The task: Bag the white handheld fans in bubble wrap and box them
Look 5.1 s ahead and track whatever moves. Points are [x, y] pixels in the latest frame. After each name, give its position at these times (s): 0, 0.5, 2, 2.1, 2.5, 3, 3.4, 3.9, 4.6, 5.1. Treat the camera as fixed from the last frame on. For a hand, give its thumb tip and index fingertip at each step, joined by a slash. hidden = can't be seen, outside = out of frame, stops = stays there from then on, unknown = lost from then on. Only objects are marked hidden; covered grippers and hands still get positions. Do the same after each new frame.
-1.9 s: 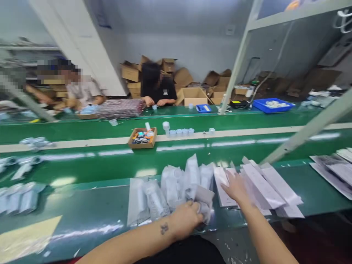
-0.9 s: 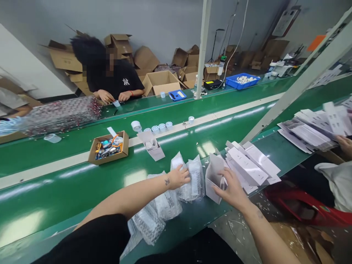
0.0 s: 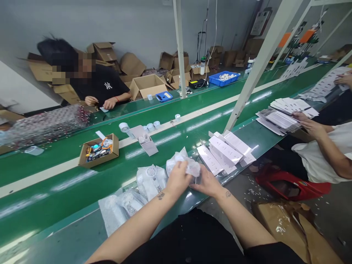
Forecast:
white product box: [195, 177] [194, 165] [194, 117] stops
white product box: [208, 159] [208, 159] [198, 170] [198, 170] [197, 170] [158, 152] [134, 141] [154, 134] stops
white product box: hidden hidden hidden hidden [220, 163] [217, 159] [202, 157] [207, 163] [187, 161] [191, 165]
bubble-wrapped fan: [175, 164] [175, 164] [185, 166] [186, 165] [193, 163] hidden hidden hidden hidden hidden
bubble-wrapped fan: hidden hidden hidden hidden hidden hidden [180, 159] [180, 159] [169, 156] [187, 153]
left hand: [187, 170]/[186, 166] [188, 170]/[190, 174] [176, 154]/[170, 148] [176, 154]/[170, 149] [196, 183]/[194, 172] unknown
right hand: [192, 185]/[195, 167] [207, 156]/[204, 149] unknown

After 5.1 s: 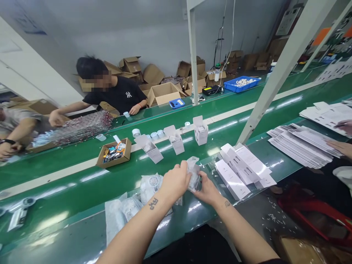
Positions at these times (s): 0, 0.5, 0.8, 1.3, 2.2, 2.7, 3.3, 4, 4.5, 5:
white product box: [195, 180] [194, 180] [189, 179] [182, 174] [133, 149] stops
white product box: [231, 180] [231, 180] [231, 180] [223, 183] [193, 178] [194, 175] [190, 180] [153, 169] [105, 165] [112, 164]
white product box: hidden hidden hidden hidden hidden hidden hidden hidden [206, 162] [176, 184]
bubble-wrapped fan: [190, 169] [190, 170] [186, 175] [180, 172] hidden hidden hidden hidden hidden hidden
bubble-wrapped fan: [172, 178] [172, 178] [172, 178] [172, 178] [172, 178] [172, 173] [187, 176] hidden hidden hidden
left hand: [189, 171]/[184, 167] [190, 175]/[188, 176] [185, 191]/[188, 184] [180, 184]/[181, 183] [157, 173]/[162, 173] [170, 178]/[172, 173] [186, 183]/[183, 174] [149, 178]/[150, 178] [113, 169]/[117, 166] [154, 208]/[164, 210]
right hand: [194, 190]/[196, 174] [189, 189]/[192, 173] [194, 188]/[192, 170] [215, 173]/[215, 160] [199, 192]/[202, 176] [200, 188]/[199, 171] [191, 193]/[189, 176] unknown

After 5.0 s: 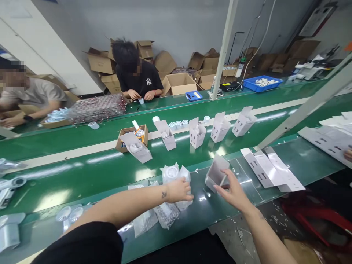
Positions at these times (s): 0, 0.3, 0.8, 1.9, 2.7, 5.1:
white product box: [217, 175] [219, 177] [222, 175] [106, 157] [116, 158] [116, 158]
white product box: hidden hidden [269, 168] hidden hidden [83, 165]
white product box: hidden hidden hidden hidden [277, 174] [195, 212]
bubble-wrapped fan: [176, 180] [184, 183] [209, 174] hidden hidden hidden
left hand: [180, 196]/[191, 199] [179, 171]/[181, 166] [210, 181]/[211, 175] [112, 162]/[116, 161] [188, 196]/[189, 195] [121, 196]/[126, 192]
right hand: [217, 186]/[218, 172] [213, 188]/[216, 174] [209, 190]/[209, 171] unknown

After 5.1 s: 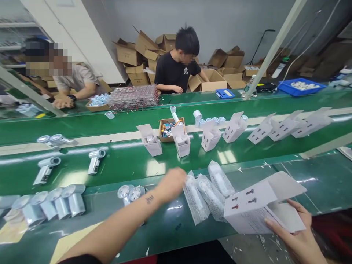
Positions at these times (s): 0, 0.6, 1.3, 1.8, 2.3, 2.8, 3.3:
white product box: [261, 205] [194, 194] [186, 212] [182, 209] [190, 210] [171, 200] [173, 197]
bubble-wrapped fan: [195, 199] [143, 202] [165, 204] [171, 201] [186, 188] [187, 188] [182, 186]
left hand: [178, 179]/[181, 176] [126, 198]/[120, 192] [163, 206]/[156, 200] [169, 207]/[165, 198] [185, 208]/[177, 190] [172, 209]/[170, 205] [177, 224]/[172, 201]
right hand: [266, 218]/[285, 201] [193, 213]/[194, 187] [182, 216]/[178, 196] [177, 217]/[176, 187] [180, 209]/[173, 194] [177, 198]/[178, 189] [185, 209]/[174, 188]

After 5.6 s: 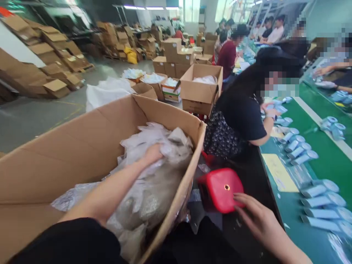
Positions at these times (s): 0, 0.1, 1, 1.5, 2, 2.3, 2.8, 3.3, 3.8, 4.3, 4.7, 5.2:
bunch of bubble wrap bags: [162, 147] [166, 149] outside hidden outside outside outside stops
white handheld fan: [343, 221] [343, 221] [343, 221] [343, 221] [343, 221] [343, 221] [343, 221] outside hidden hidden outside hidden
left hand: [169, 151]/[166, 151] [156, 147]/[153, 142] unknown
right hand: [239, 210]/[232, 201] [254, 217]/[249, 207] outside outside outside outside outside outside unknown

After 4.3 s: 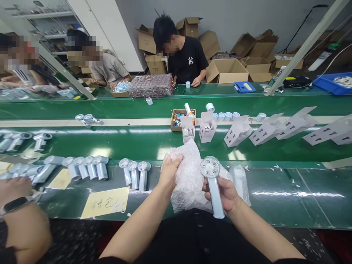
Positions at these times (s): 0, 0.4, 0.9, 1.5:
white handheld fan: [213, 185] [210, 177] [228, 192] [213, 204]
left hand: [185, 155]/[181, 153] [185, 171]/[179, 160] [183, 169]/[179, 176] [189, 186]/[190, 191]
right hand: [217, 178]/[207, 178] [209, 169]/[208, 168] [224, 186]/[216, 178] [208, 199]/[205, 184]

